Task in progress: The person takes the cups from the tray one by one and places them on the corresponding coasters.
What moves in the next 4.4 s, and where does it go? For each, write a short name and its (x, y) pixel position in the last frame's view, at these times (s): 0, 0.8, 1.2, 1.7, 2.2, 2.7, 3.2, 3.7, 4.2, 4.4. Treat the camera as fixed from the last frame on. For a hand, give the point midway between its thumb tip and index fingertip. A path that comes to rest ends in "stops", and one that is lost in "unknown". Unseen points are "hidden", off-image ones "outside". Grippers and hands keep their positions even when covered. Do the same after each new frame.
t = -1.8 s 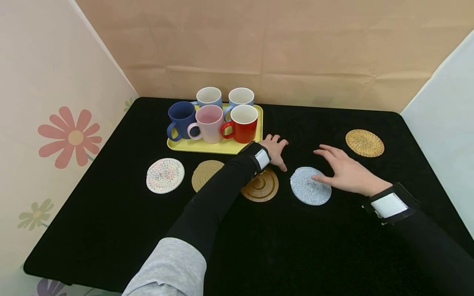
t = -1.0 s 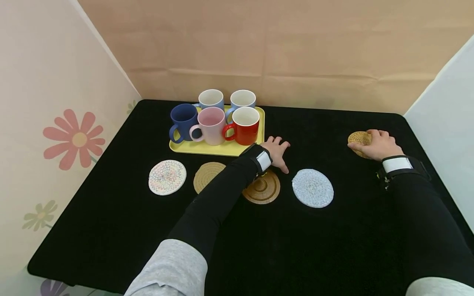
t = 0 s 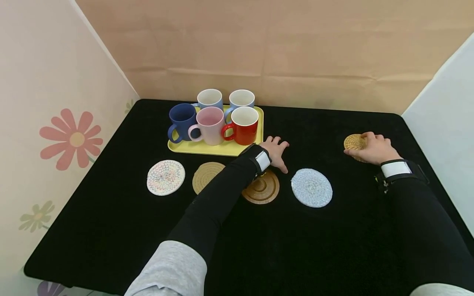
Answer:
golden wicker coaster: (361, 148) (356, 159) (356, 167) (357, 178) (360, 187) (362, 190) (365, 191) stops
right hand: (363, 142) (356, 155) (355, 164) (354, 178) (356, 187) (357, 190) (360, 191) (360, 188) (354, 184) (351, 183)

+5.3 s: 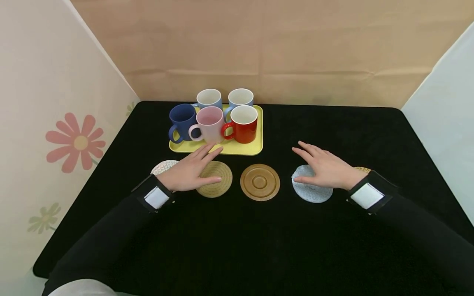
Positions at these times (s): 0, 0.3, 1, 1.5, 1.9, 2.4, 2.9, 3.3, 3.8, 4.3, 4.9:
dark blue mug: (184, 123) (184, 123) (184, 123) (184, 123) (184, 123) (184, 123) (183, 123) (184, 123) (184, 123) (180, 121) (166, 128)
left hand: (225, 163) (213, 163) (193, 154) (172, 139) (165, 128) (170, 123) (178, 129) (176, 131) (176, 131) (173, 129) (157, 140)

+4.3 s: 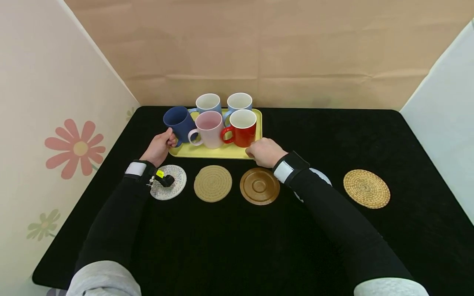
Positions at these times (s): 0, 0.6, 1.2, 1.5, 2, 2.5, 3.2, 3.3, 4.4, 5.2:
dark blue mug: (179, 125) (165, 132) (161, 152) (154, 163) (158, 169) stops
left hand: (172, 133) (157, 145) (152, 169) (147, 181) (150, 189) unknown

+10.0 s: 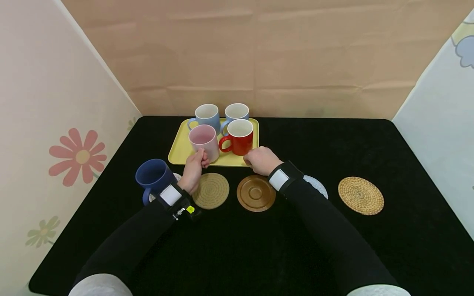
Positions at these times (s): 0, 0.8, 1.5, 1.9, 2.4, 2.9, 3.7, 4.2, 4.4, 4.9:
pink mug: (204, 144) (200, 161) (202, 175) (203, 176) stops
left hand: (206, 154) (198, 175) (200, 193) (202, 197) (203, 199) (203, 202) (205, 201) (207, 200) (206, 201) (194, 182)

